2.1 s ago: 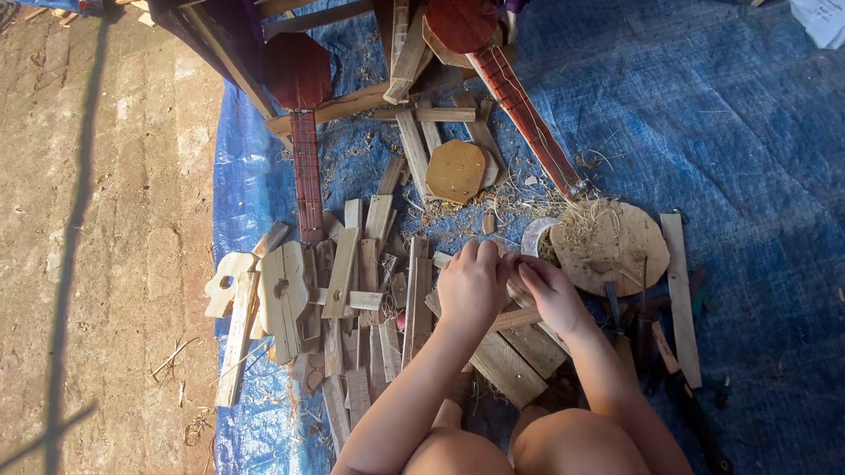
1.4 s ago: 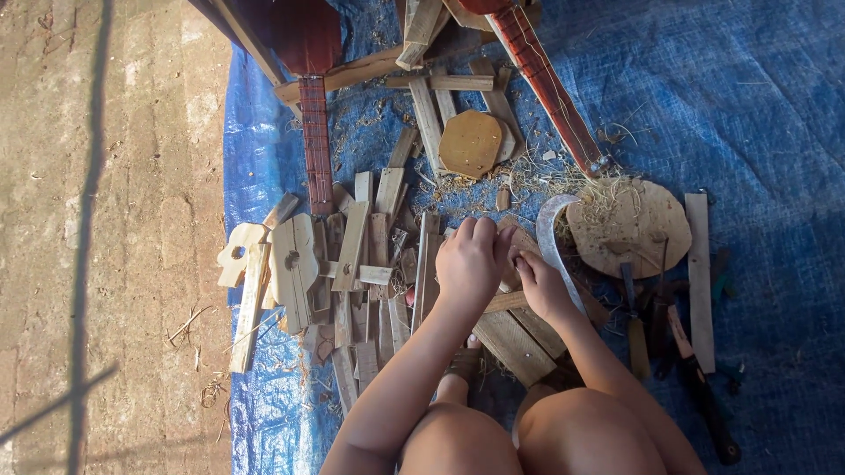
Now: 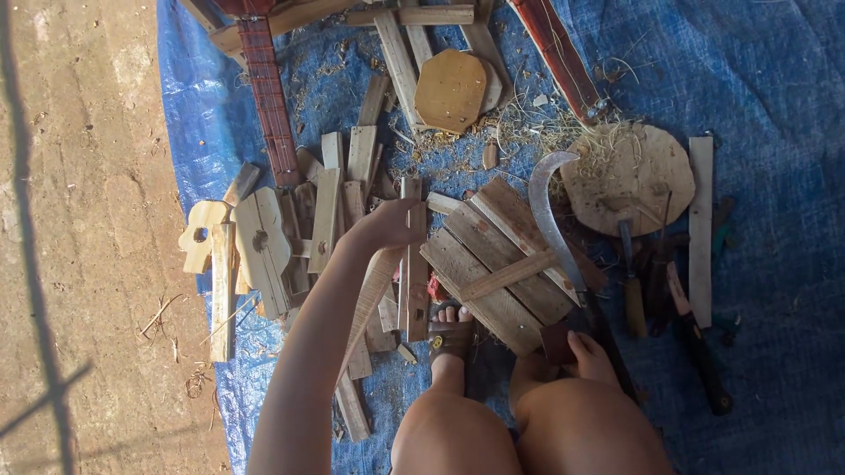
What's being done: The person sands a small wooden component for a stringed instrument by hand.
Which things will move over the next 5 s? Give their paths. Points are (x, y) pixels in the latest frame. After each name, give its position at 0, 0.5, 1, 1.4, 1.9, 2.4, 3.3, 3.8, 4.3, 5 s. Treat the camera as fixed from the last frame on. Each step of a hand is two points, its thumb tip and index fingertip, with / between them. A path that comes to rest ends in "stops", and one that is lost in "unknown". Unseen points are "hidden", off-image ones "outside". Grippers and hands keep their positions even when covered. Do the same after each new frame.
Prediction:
long tapered wooden neck piece: (370, 297) (400, 323) (404, 337) (393, 334) (395, 333) (388, 312) (402, 280) (404, 293) (404, 304) (392, 320)
small dark red sandpaper piece: (558, 343) (556, 314) (578, 305) (538, 284) (513, 272) (525, 279) (555, 288) (587, 322) (578, 330) (544, 351)
left hand: (421, 237)/(418, 199) (444, 258)/(433, 243) (437, 266)/(427, 246) (435, 270)/(425, 249) (437, 272)/(426, 250) (419, 241)/(406, 217) (430, 218)/(423, 204) (440, 246)/(442, 221) (456, 252)/(447, 230) (433, 259)/(431, 250)
right hand: (571, 332)/(561, 336) (558, 297)/(556, 298) (582, 287)/(585, 294) (550, 277)/(549, 278) (516, 260)/(522, 262) (530, 266)/(531, 271) (562, 281)/(539, 273) (597, 306)/(577, 301) (588, 317)/(565, 314) (552, 334)/(556, 345)

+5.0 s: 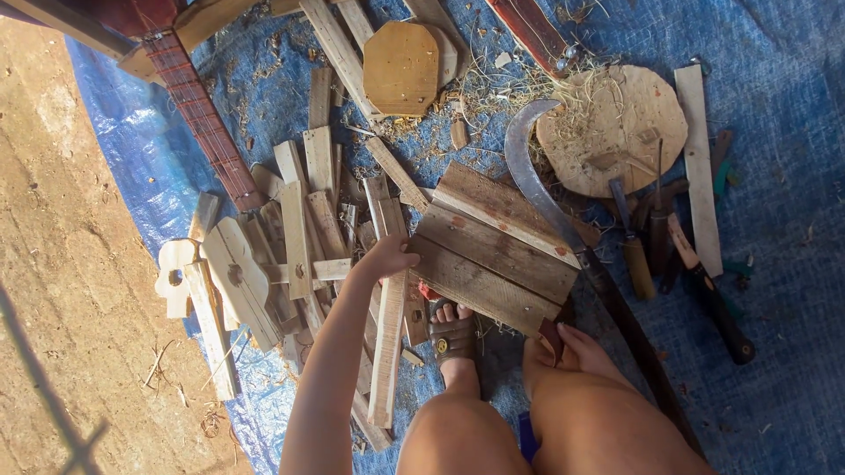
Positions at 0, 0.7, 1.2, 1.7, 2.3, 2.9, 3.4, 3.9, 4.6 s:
long tapered wooden neck piece: (389, 332) (377, 344) (394, 375) (322, 372) (450, 273) (475, 247) hidden hidden hidden
small dark red sandpaper piece: (552, 338) (545, 323) (536, 279) (568, 302) (589, 276) (502, 179) hidden hidden hidden
low wooden plank stool: (494, 251) (480, 244) (449, 237) (452, 249) stops
left hand: (419, 261)/(416, 250) (410, 276)/(404, 262) (398, 302)/(382, 293) (288, 331)/(285, 318) (448, 230)/(421, 233) (483, 169)/(467, 167) (499, 169)/(488, 166) (489, 188)/(474, 189) (478, 195)/(467, 197)
right hand: (558, 322)/(564, 326) (553, 307)/(536, 311) (539, 264)/(525, 271) (577, 284)/(580, 284) (595, 273)/(603, 263) (494, 178)/(479, 168) (500, 172)/(486, 164) (495, 193)/(483, 186) (489, 206)/(481, 193)

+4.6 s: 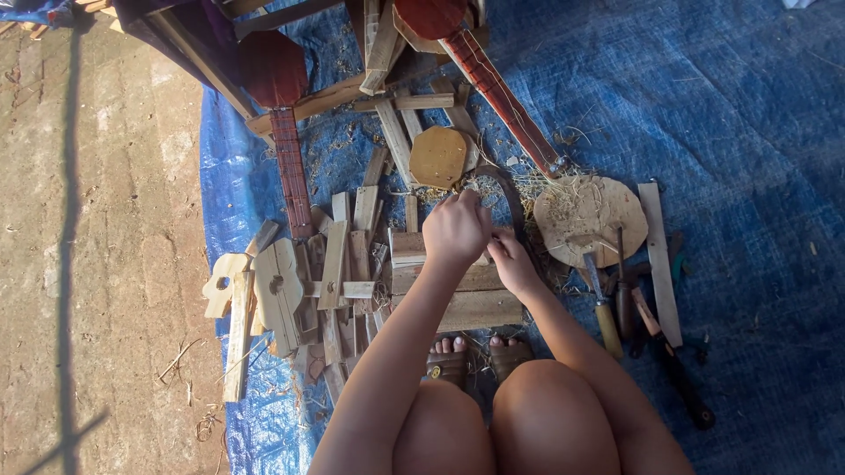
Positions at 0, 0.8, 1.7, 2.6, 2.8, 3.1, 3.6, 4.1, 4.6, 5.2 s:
long tapered wooden neck piece: hidden hidden (456, 253) (434, 260) (443, 263) (448, 266) (450, 268) (464, 271) (467, 272) (477, 278)
small dark red sandpaper piece: hidden hidden (487, 252) (495, 265) (499, 260) (460, 255) (455, 261) (475, 267) (490, 265) (495, 263)
left hand: (480, 210)/(473, 213) (476, 216)/(469, 220) (433, 245)/(434, 245) (389, 254)/(361, 236) (421, 285)/(399, 235) (439, 295)/(418, 244) (436, 293)/(417, 243) (447, 312)/(458, 255) (453, 319)/(478, 260) (448, 327)/(472, 267)
right hand: (488, 237)/(483, 232) (482, 244)/(478, 237) (490, 254)/(489, 247) (499, 269)/(500, 266) (501, 260)/(501, 258) (462, 262)/(462, 255) (453, 265)/(447, 259) (477, 268)/(471, 260) (496, 265)/(489, 260) (497, 265)/(492, 261)

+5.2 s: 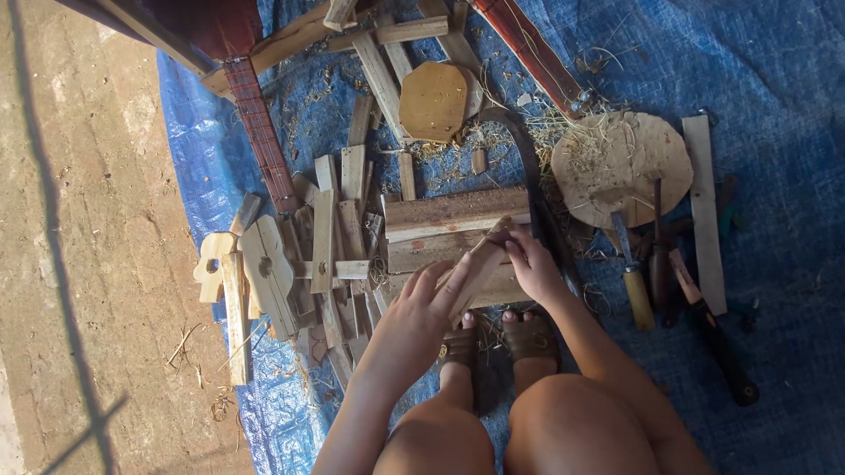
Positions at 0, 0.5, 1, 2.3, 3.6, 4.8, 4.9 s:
long tapered wooden neck piece: (475, 269) (459, 280) (449, 272) (451, 267) (450, 267) (442, 267) (440, 269)
small dark red sandpaper piece: (500, 235) (507, 225) (513, 221) (467, 236) (460, 253) (458, 242) (440, 269)
left hand: (443, 327)/(468, 258) (454, 343)/(414, 265) (421, 315)/(396, 277) (437, 322)/(431, 298) (433, 313)/(430, 296) (424, 306)/(420, 292) (427, 309)/(422, 295)
right hand: (503, 238)/(497, 232) (513, 228)/(509, 223) (517, 224)/(518, 216) (472, 243)/(471, 231) (469, 259)/(457, 250) (463, 251)/(453, 247) (448, 275)/(433, 266)

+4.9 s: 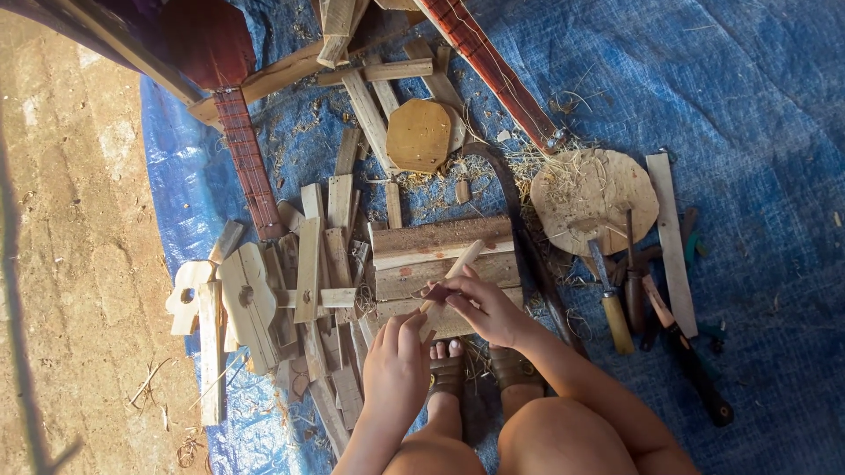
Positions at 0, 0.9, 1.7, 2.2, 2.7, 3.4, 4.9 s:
long tapered wooden neck piece: (440, 293) (433, 279) (441, 286) (454, 293) (456, 297) (456, 299) (435, 303)
small dark red sandpaper piece: (438, 293) (481, 243) (499, 252) (474, 278) (484, 272) (469, 280) (448, 263)
left hand: (427, 333)/(422, 319) (413, 308)/(404, 297) (405, 314)/(404, 307) (450, 320)/(443, 315) (457, 327)/(450, 323) (455, 328)/(447, 319) (440, 330)/(422, 324)
right hand: (447, 299)/(431, 291) (486, 249)/(487, 241) (505, 257)/(505, 251) (480, 278)/(471, 270) (494, 275)/(489, 267) (479, 284)/(463, 281) (453, 272)/(442, 272)

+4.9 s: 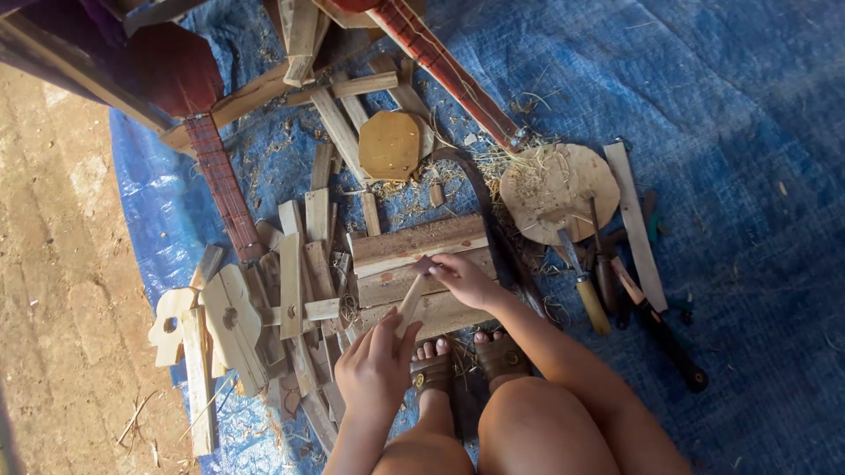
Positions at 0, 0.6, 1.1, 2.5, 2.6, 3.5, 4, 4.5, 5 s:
long tapered wooden neck piece: (411, 301) (413, 286) (372, 287) (371, 268) (374, 269) (379, 279) (390, 283) (396, 278) (402, 282)
small dark red sandpaper piece: (424, 265) (424, 255) (385, 267) (418, 253) (414, 251) (418, 251) (415, 248) (426, 245) (444, 258)
left hand: (418, 326)/(400, 323) (417, 304)/(400, 300) (383, 289)/(366, 290) (346, 267)/(328, 281) (352, 269)/(332, 282) (364, 294)/(345, 304) (382, 307)/(361, 315) (387, 296)/(367, 305) (370, 298)/(369, 317)
right hand: (429, 272)/(419, 274) (432, 262)/(429, 275) (396, 275)/(383, 274) (427, 263)/(427, 258) (422, 263)/(421, 261) (421, 259)/(425, 259) (424, 255)/(427, 260) (435, 252)/(440, 258) (447, 263)/(447, 260)

